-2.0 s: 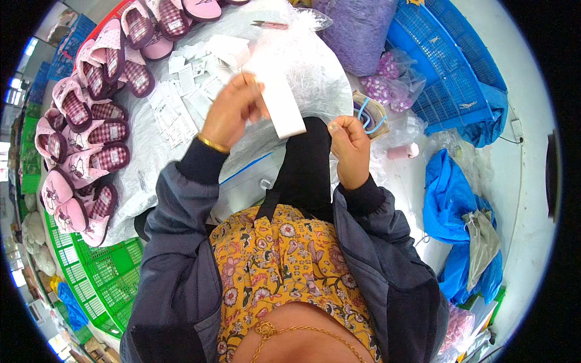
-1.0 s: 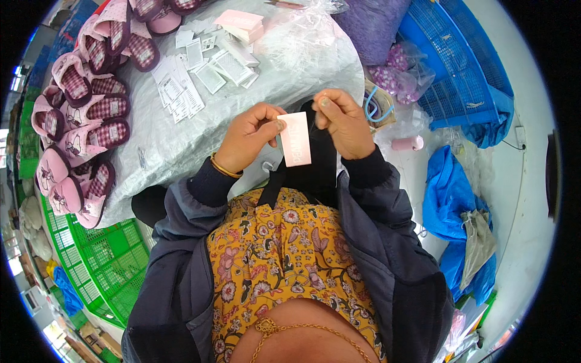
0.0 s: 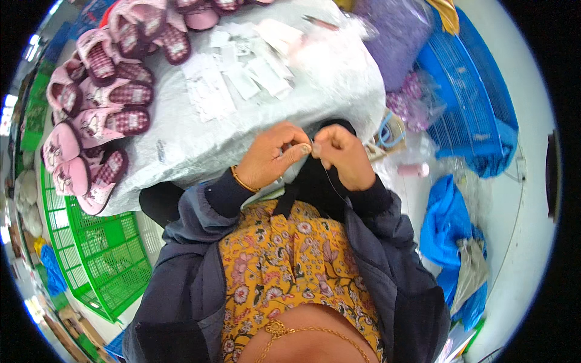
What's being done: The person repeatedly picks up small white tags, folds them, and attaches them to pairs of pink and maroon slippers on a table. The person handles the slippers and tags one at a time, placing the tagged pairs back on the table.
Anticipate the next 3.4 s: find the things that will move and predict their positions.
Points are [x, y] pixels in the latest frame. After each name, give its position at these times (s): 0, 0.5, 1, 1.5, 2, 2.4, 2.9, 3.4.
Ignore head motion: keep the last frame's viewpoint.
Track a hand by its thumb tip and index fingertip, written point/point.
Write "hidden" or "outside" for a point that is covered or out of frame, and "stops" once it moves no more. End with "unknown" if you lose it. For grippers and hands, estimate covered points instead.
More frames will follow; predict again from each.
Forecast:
pink paper hang tag: [297, 156] [283, 164] hidden hidden hidden hidden hidden [258, 167]
long white printed label: hidden hidden hidden [194, 73] [189, 84] [207, 116] [230, 156] [236, 156]
thin plastic tag fastener: [327, 172] [285, 151] [271, 147] [274, 151] [278, 148] [248, 128] hidden hidden
left hand: [302, 147]/[305, 146] [282, 146]/[280, 147] [265, 146]/[263, 146] [212, 78]/[177, 71] [189, 88]/[185, 92] [203, 138]/[205, 130] [234, 156]/[235, 137] [216, 138]/[227, 136]
right hand: [315, 146]/[317, 143] [294, 163]/[297, 153] [272, 149]/[269, 147] [275, 152]/[273, 145] [279, 151]/[278, 144] [251, 132]/[253, 126] [239, 142]/[237, 134] [250, 131]/[252, 124]

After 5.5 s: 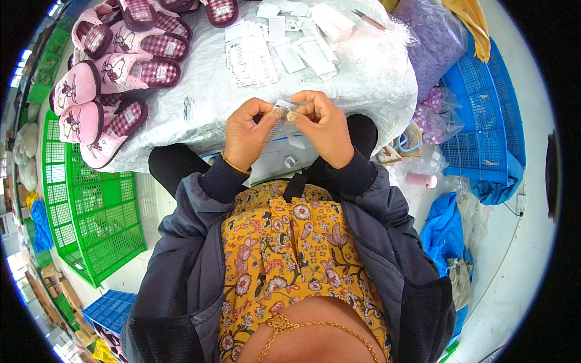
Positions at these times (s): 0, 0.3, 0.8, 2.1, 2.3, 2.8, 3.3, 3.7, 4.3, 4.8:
pink paper hang tag: [296, 142] [298, 147] [302, 153] hidden hidden hidden [321, 133] [305, 133] [299, 144] hidden
long white printed label: [278, 120] [283, 113] hidden [304, 122] [301, 122] [293, 123] [289, 96] [287, 101] [295, 121] [308, 139]
translucent white care label: [277, 28] [277, 28] [277, 28] [269, 32] [263, 22] [258, 11] [288, 60] [293, 70] [296, 92] [323, 153]
thin plastic tag fastener: [288, 114] [289, 115] [286, 129] hidden hidden hidden [291, 74] [285, 77] [281, 90] [300, 105]
left hand: [277, 114]/[276, 115] [279, 116]/[277, 116] [282, 126]/[282, 128] [268, 17]/[262, 13] [260, 3]/[251, 6] [248, 3]/[244, 3] [271, 65]/[271, 62] [278, 78]/[278, 76] [277, 89]/[278, 93] [275, 47]/[284, 38]
right hand: [294, 114]/[296, 105] [292, 117]/[294, 106] [292, 132]/[293, 127] [311, 134]/[313, 128] [308, 132]/[310, 127] [298, 125]/[299, 119] [293, 85]/[301, 62] [288, 85]/[295, 65] [297, 114]/[304, 97] [302, 106]/[302, 104]

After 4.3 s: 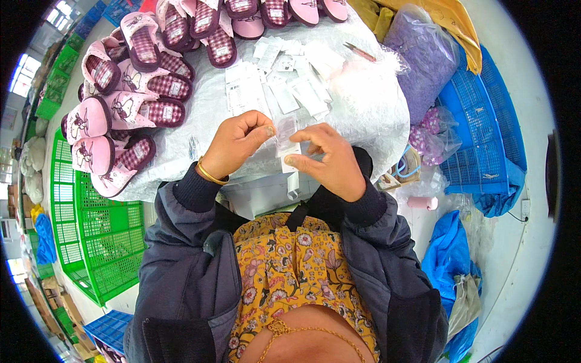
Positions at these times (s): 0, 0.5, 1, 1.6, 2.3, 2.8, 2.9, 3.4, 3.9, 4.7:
long white printed label: [289, 162] [301, 177] [301, 173] [301, 173] [299, 176] [296, 188] [292, 193] [293, 191] [298, 187] [285, 177]
translucent white care label: [288, 136] [315, 190] [311, 188] [311, 193] [310, 195] [286, 184] [280, 181] hidden hidden [284, 193]
small white QR-code tag: hidden [276, 80] [279, 92] [284, 109] [287, 131] hidden hidden hidden hidden hidden
pair of pink and maroon slippers: [90, 136] [90, 136] [90, 136] [90, 136] [90, 136] [90, 136] [90, 136] [93, 137] [95, 131] [224, 105]
thin plastic tag fastener: [275, 133] [293, 146] [300, 147] [293, 122] [290, 138] [287, 146] [277, 146] [275, 152] stops
left hand: [272, 133]/[273, 136] [270, 88]/[278, 78] [265, 75]/[264, 68] [274, 111]/[271, 109] [284, 133]/[285, 132] [278, 140]/[276, 140] [262, 138]/[259, 135] [79, 135]/[69, 136] [68, 145]/[75, 132] [210, 106]/[220, 97]
right hand: [290, 156]/[296, 139] [296, 148]/[296, 145] [303, 150]/[303, 147] [294, 126]/[300, 107] [292, 140]/[295, 134] [283, 148]/[285, 136] [277, 147]/[277, 140] [274, 151]/[273, 147] [279, 154]/[278, 150] [275, 157]/[274, 149]

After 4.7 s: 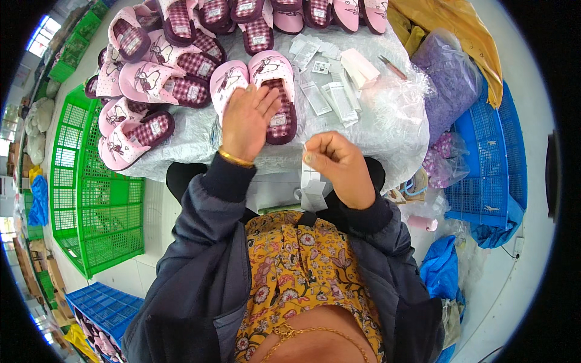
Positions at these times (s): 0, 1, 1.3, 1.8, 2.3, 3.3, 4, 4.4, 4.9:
pink paper hang tag: hidden hidden hidden hidden [250, 166] [270, 164] [270, 164] [265, 164] [263, 164]
long white printed label: [311, 180] [298, 172] [298, 172] [295, 173] [286, 160] [289, 174] [289, 174] [282, 175] [278, 173]
translucent white care label: [313, 196] [295, 195] [294, 195] [290, 194] hidden hidden hidden hidden hidden
pair of pink and maroon slippers: [254, 95] [261, 104] [261, 103] [262, 103] stops
thin plastic tag fastener: [305, 151] hidden hidden hidden [265, 98] hidden hidden hidden hidden
left hand: [243, 93]/[254, 86] [260, 95]/[261, 93] [260, 96]/[266, 93] [260, 95]/[264, 93] [260, 82]/[263, 78] [242, 107]/[256, 96] [244, 107]/[256, 96] [247, 104]/[252, 96] [244, 93]/[248, 88]
right hand: [305, 158]/[304, 149] [273, 112]/[279, 99] [274, 110]/[279, 99] [267, 105]/[278, 93] [266, 98]/[273, 91] [261, 116]/[262, 99] [262, 115]/[262, 99] [257, 106]/[255, 95] [264, 127]/[270, 111]

